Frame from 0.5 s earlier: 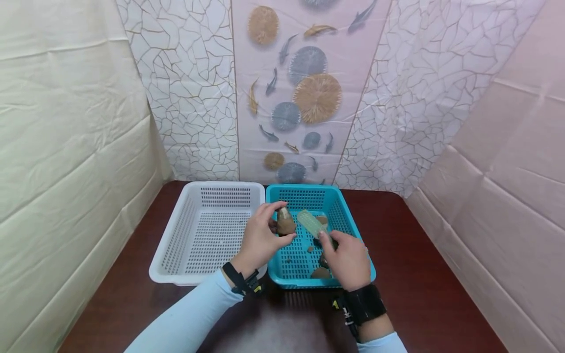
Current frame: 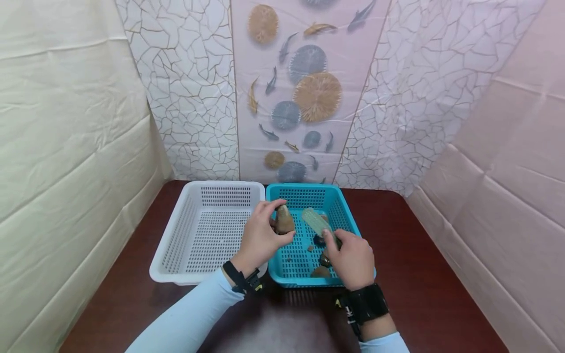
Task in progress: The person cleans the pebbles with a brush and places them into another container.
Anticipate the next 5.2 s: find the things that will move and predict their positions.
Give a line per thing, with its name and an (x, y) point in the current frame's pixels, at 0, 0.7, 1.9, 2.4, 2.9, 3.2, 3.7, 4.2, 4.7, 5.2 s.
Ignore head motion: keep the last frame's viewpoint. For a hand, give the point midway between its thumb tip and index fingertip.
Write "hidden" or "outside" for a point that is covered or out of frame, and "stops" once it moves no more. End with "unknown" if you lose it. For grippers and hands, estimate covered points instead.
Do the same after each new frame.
green scrub brush: (316, 222) (295, 233) (298, 232) (296, 232) (297, 233) (297, 236) (322, 218) (312, 233) (319, 225) (311, 226)
olive-brown oval pebble: (284, 221) (290, 220) (288, 227) (288, 228) (285, 228) (286, 228) (293, 223) (295, 240) stops
left hand: (297, 217) (303, 225) (304, 227) (305, 229) (302, 227) (302, 229) (301, 221) (305, 236) stops
right hand: (330, 241) (318, 244) (324, 244) (323, 245) (322, 243) (321, 243) (341, 238) (341, 239) (343, 236) (335, 235)

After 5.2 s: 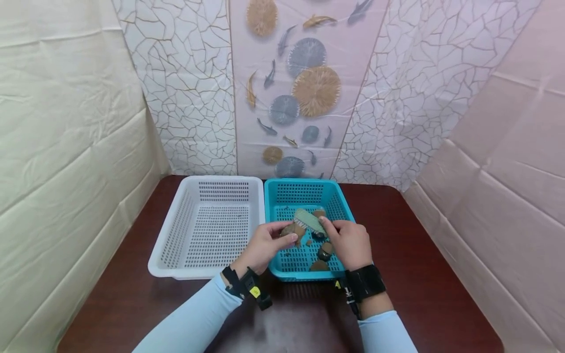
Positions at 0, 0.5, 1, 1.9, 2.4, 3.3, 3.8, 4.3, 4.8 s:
green scrub brush: (310, 221) (313, 220) (320, 216) (318, 214) (309, 216) (308, 217) (319, 216) (323, 215) (320, 211)
olive-brown oval pebble: (293, 232) (294, 231) (294, 225) (291, 224) (290, 222) (285, 214) (290, 216) stops
left hand: (302, 228) (300, 228) (299, 221) (295, 216) (292, 214) (287, 208) (294, 212) (293, 212) (296, 215)

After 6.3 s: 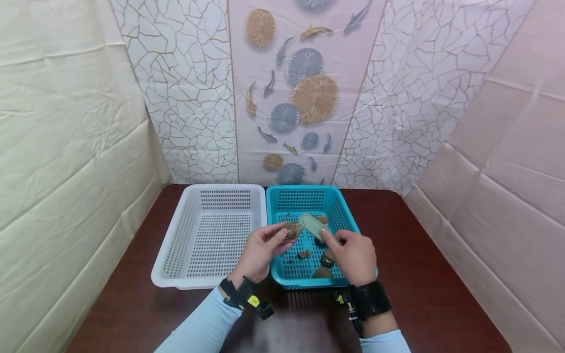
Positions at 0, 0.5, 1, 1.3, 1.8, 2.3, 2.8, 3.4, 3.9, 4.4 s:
green scrub brush: (313, 226) (311, 224) (317, 223) (303, 228) (314, 225) (320, 223) (319, 226) (301, 233) (317, 225) (298, 233)

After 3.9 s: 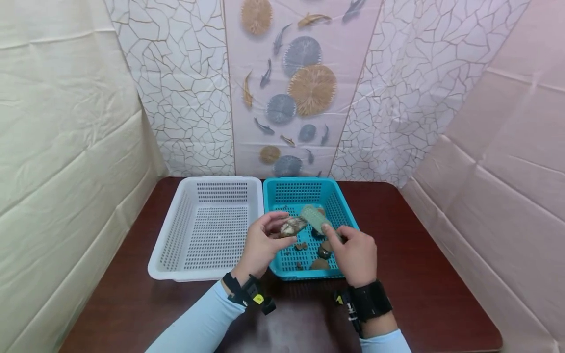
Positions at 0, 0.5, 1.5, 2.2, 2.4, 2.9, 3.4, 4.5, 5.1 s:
green scrub brush: (314, 218) (296, 227) (294, 231) (292, 230) (308, 214) (314, 225) (323, 231) (343, 233) (351, 230)
olive-brown oval pebble: (292, 226) (292, 220) (298, 218) (295, 217) (296, 228) (271, 193) (247, 194) (241, 208) (241, 207)
left hand: (299, 226) (297, 221) (297, 220) (295, 223) (298, 220) (275, 193) (251, 193) (243, 205) (309, 191)
right hand: (334, 239) (324, 241) (319, 243) (318, 240) (321, 236) (334, 248) (343, 254) (358, 257) (361, 254)

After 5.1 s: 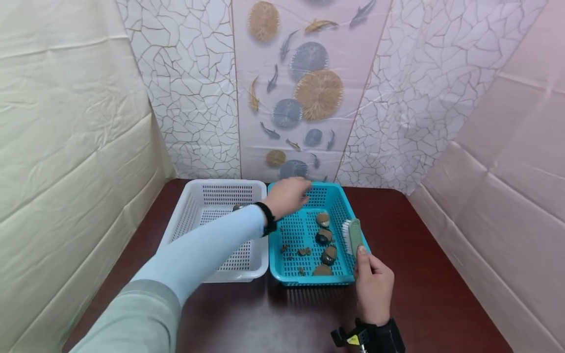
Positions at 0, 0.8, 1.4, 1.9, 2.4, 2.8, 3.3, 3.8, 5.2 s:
green scrub brush: (355, 235) (362, 241) (363, 243) (339, 219) (319, 219) (316, 215) (314, 209) (315, 212) (307, 215)
muddy black pebble: (324, 236) (329, 236) (331, 218) (315, 222) (301, 227) (297, 223) (306, 218) (303, 223) (301, 232)
left hand: (313, 195) (337, 234) (339, 222) (321, 220) (309, 224) (306, 220) (312, 215) (309, 220) (309, 226)
right hand: (365, 260) (371, 264) (372, 265) (356, 245) (337, 241) (335, 235) (336, 230) (333, 232) (328, 233)

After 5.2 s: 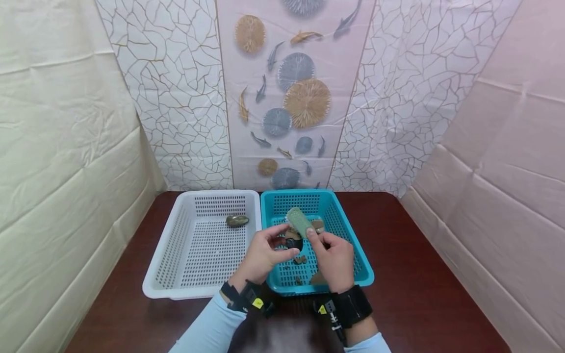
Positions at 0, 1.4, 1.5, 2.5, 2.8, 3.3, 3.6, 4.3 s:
green scrub brush: (299, 223) (309, 220) (299, 225) (304, 222) (308, 223) (290, 235) (302, 231) (301, 232)

